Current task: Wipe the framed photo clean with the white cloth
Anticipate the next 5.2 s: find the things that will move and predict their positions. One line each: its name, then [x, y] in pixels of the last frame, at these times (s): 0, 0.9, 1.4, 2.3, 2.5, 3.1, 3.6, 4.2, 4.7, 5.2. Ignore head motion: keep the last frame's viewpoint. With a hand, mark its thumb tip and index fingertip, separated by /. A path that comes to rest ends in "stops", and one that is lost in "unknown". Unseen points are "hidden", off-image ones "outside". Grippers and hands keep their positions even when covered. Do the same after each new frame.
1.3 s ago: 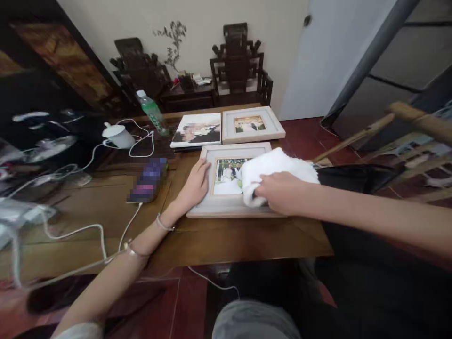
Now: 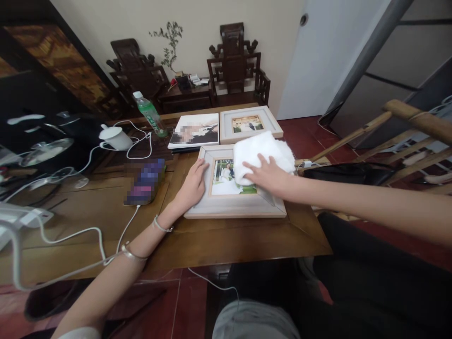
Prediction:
white cloth: [262, 157] [257, 162] [253, 163] [255, 160] [257, 158] [254, 174] stops
right hand: [271, 182]/[243, 178] [263, 187]/[237, 182] [260, 182]/[232, 180] [260, 179]/[236, 177] [261, 180]/[239, 176] [256, 199]/[234, 195] [256, 196]/[234, 193] [256, 198]/[235, 192] [255, 197]/[232, 192] [257, 201]/[233, 194]

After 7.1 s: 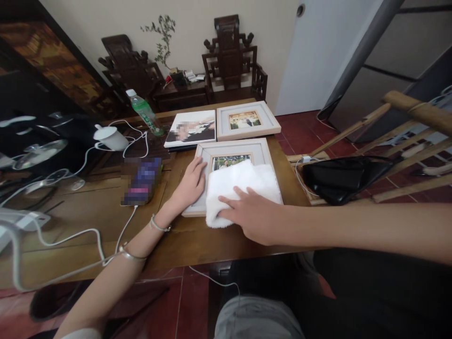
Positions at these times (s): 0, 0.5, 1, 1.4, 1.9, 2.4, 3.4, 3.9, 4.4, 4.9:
white cloth: [242, 191] [252, 153] [244, 185] [249, 159] [248, 156] [249, 198] [235, 196] [225, 146] [265, 151] [241, 174]
right hand: [245, 218]/[219, 215] [257, 174]/[234, 171] [246, 208]/[222, 207] [254, 183]/[231, 179] [255, 176]/[233, 175] [249, 229]/[229, 225] [232, 220]/[216, 222] [227, 167]/[213, 165] [264, 173]/[250, 171] [246, 194]/[225, 195]

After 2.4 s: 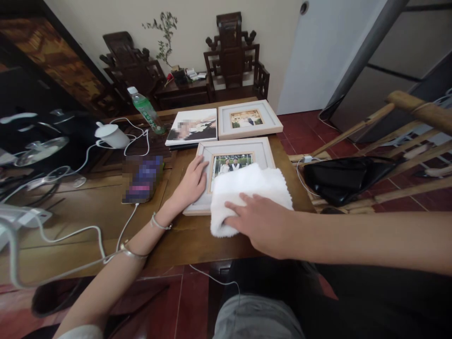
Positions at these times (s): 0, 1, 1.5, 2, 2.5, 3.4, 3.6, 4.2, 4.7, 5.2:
white cloth: [250, 198] [236, 196] [227, 145] [267, 150] [243, 173] [247, 159] [254, 146] [246, 174] [249, 174] [255, 151]
left hand: [204, 174]/[210, 163] [203, 167]/[208, 161] [206, 167]/[205, 155] [209, 171]/[206, 158] [205, 173]/[208, 163] stops
right hand: [250, 228]/[230, 225] [233, 219]/[216, 221] [228, 166]/[214, 164] [266, 172]/[251, 170] [248, 193]/[226, 194] [254, 177]/[232, 179] [263, 168]/[243, 168] [251, 193]/[230, 196] [251, 200]/[231, 199] [260, 171]/[240, 169]

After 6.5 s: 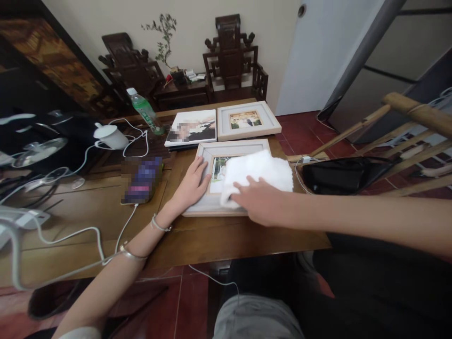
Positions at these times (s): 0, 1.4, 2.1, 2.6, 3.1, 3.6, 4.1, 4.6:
white cloth: [256, 179] [258, 157] [252, 150] [240, 200] [249, 154] [243, 176] [245, 194] [249, 139]
right hand: [252, 205]/[234, 200] [257, 183]/[239, 175] [258, 171]/[236, 167] [240, 229]/[215, 226] [258, 177]/[237, 174] [249, 197]/[225, 195] [245, 221]/[225, 219] [260, 158]/[227, 154]

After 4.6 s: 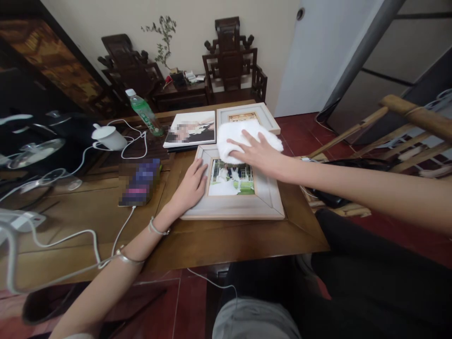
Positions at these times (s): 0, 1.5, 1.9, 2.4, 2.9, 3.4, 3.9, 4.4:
white cloth: [247, 141] [246, 177] [256, 162] [253, 159] [253, 205] [256, 147] [255, 184] [267, 192]
right hand: [258, 160]/[226, 156] [255, 198]/[225, 198] [265, 184]/[236, 181] [263, 179]/[234, 178] [255, 233]/[227, 230] [265, 163]/[244, 166] [260, 206]/[231, 202] [267, 224]/[242, 214]

